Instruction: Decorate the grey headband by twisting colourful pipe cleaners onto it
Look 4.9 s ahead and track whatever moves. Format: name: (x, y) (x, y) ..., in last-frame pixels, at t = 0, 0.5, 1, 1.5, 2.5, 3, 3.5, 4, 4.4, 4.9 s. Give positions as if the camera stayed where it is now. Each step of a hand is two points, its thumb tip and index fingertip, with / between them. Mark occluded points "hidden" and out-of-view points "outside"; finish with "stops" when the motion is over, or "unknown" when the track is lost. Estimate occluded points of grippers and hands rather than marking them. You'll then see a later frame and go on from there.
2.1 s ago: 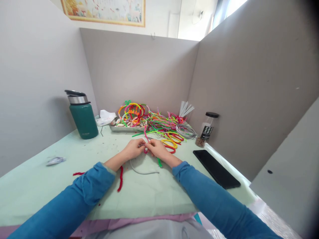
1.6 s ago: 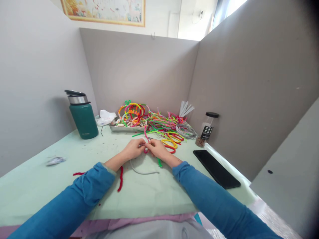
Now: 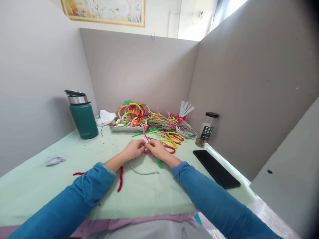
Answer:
pink pipe cleaner: (146, 138) (146, 139) (145, 139) (145, 139) (146, 139) (146, 139) (147, 153) stops

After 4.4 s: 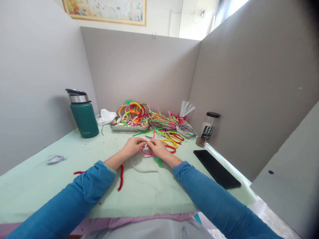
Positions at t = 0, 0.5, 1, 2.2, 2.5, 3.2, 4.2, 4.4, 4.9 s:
pink pipe cleaner: (147, 153) (148, 153) (148, 154) (151, 147) (152, 145) (150, 143) (157, 143) stops

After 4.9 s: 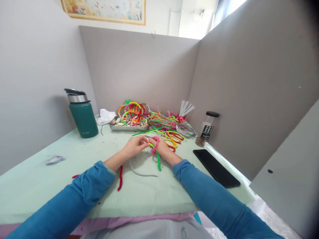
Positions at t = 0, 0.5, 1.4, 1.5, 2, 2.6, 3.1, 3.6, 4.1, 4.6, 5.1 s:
pink pipe cleaner: (158, 142) (164, 143) (161, 144) (161, 143) (154, 148) (156, 140) (151, 132) (152, 132) (153, 131) (149, 160) (154, 166)
left hand: (150, 144)/(148, 144) (151, 145)/(152, 144) (151, 142)/(150, 144) (151, 142)/(150, 144) (148, 143)/(146, 147) (146, 143)/(144, 147) (143, 141)/(141, 147) (144, 141)/(141, 146) (145, 139)/(141, 145) (145, 145)/(143, 148) (148, 144)/(145, 148)
right hand: (149, 139)/(150, 143) (149, 138)/(150, 143) (148, 141)/(148, 146) (147, 141)/(148, 146) (147, 138)/(147, 146) (151, 135)/(149, 141) (142, 148)/(144, 148) (142, 150)/(141, 150) (140, 152)/(138, 151) (141, 148)/(137, 150) (146, 143)/(145, 143)

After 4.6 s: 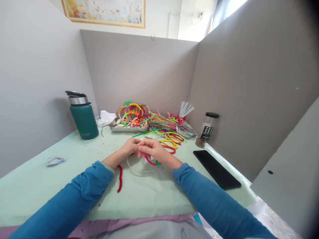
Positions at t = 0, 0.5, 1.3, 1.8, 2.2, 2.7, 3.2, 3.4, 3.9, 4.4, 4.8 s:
pink pipe cleaner: (149, 161) (154, 167) (155, 159) (156, 158) (153, 143) (154, 131) (154, 132) (153, 130) (152, 130) (155, 130) (155, 130)
left hand: (145, 146)/(142, 149) (148, 144)/(144, 149) (147, 141)/(143, 149) (147, 147)/(146, 147) (147, 146)/(147, 145) (147, 144)/(146, 146) (147, 145)/(145, 146) (147, 145)/(145, 147) (146, 145)/(144, 146) (145, 143)/(146, 143) (145, 144)/(146, 142)
right hand: (140, 148)/(137, 150) (146, 144)/(145, 144) (147, 145)/(146, 147) (148, 144)/(148, 147) stops

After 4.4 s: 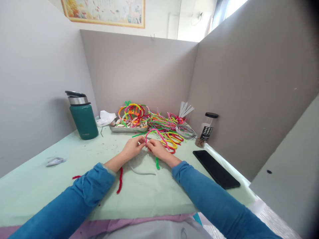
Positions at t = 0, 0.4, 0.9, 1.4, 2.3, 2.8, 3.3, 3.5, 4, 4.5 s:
left hand: (145, 144)/(146, 143) (145, 144)/(146, 143) (145, 145)/(147, 143) (145, 145)/(147, 146) (145, 145)/(146, 147) stops

